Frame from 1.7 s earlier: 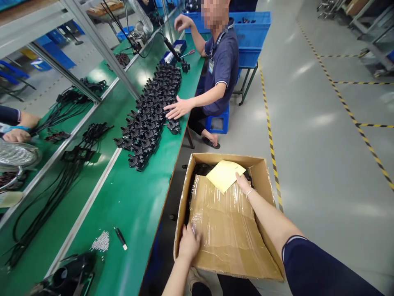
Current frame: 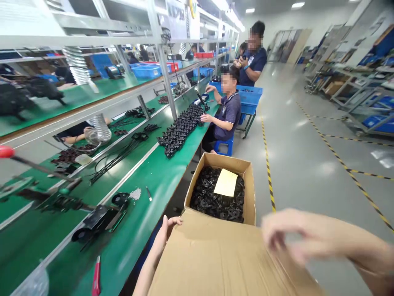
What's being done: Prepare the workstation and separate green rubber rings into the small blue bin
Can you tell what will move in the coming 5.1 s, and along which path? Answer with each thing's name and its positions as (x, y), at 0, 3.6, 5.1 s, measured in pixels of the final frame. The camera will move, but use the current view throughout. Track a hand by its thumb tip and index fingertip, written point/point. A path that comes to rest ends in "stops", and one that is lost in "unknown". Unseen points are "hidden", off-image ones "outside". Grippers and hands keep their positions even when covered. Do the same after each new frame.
left hand: (156, 214)/(170, 223) (137, 251)/(135, 241) (136, 196)/(124, 192)

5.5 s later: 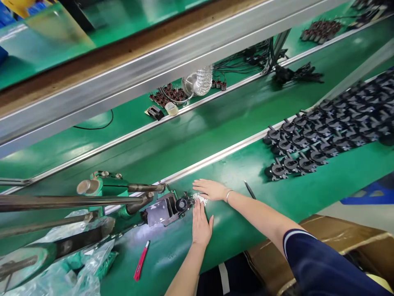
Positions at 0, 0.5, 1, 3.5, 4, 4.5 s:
pile of small silver pins: (201, 198) (200, 205) hidden (207, 269) hidden hidden
left hand: (200, 215)/(192, 202) (199, 217)/(192, 204) (200, 224)/(190, 211) unknown
right hand: (190, 195)/(183, 188) (189, 203)/(182, 199) (193, 214)/(185, 209) (198, 263)/(192, 252) (197, 284)/(189, 276) (201, 286)/(192, 276)

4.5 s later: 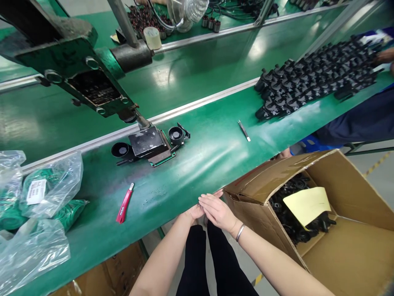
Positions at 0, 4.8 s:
left hand: (198, 195)/(205, 189) (315, 104)/(310, 109)

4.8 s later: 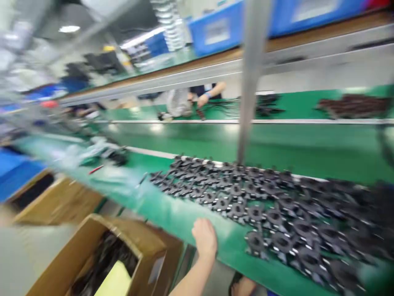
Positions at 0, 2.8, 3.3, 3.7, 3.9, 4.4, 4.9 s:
red utility knife: hidden (84, 171) (82, 168) (80, 165) (79, 163) (76, 166) (76, 166)
smaller bag of green rubber rings: hidden (87, 155) (87, 155) (87, 155) (87, 155) (77, 152) (46, 137)
left hand: (195, 224)/(198, 228) (7, 206)/(22, 202) unknown

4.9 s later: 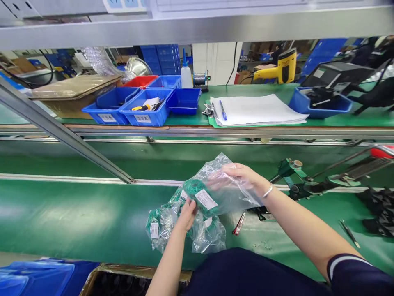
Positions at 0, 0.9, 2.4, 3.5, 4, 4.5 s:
smaller bag of green rubber rings: (215, 189) (204, 189) (229, 200) hidden (242, 191) (242, 191)
larger bag of green rubber rings: (208, 234) (208, 234) (208, 234) (216, 202) (204, 203) (200, 210)
left hand: (183, 200)/(184, 191) (195, 207)/(183, 193) (195, 229)/(186, 223) (195, 215)/(188, 201) (185, 209)/(191, 206) unknown
right hand: (216, 171)/(204, 177) (214, 178)/(199, 177) (221, 204)/(220, 205) (220, 183)/(211, 189) (232, 187)/(216, 183) (211, 202)/(204, 207)

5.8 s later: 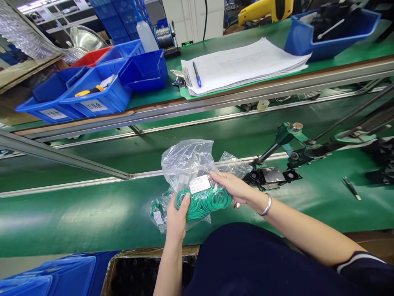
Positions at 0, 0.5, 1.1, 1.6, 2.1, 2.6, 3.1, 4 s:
smaller bag of green rubber rings: (233, 166) (233, 166) (233, 166) (229, 177) (227, 167) stops
larger bag of green rubber rings: (196, 185) (195, 189) (192, 189) (176, 196) (179, 199) (181, 201) (179, 204) (179, 205)
left hand: (178, 194)/(175, 186) (171, 190)/(177, 189) (165, 194)/(171, 192) (150, 200)/(153, 201) (150, 202)/(154, 204) (151, 205)/(154, 207) (148, 210)/(152, 210) (148, 210)/(152, 210)
right hand: (201, 172)/(193, 179) (200, 177)/(193, 184) (206, 179)/(195, 182) (218, 175)/(218, 179) (225, 163)/(218, 171) (231, 157)/(225, 169) (230, 159)/(225, 171) (230, 159)/(224, 168)

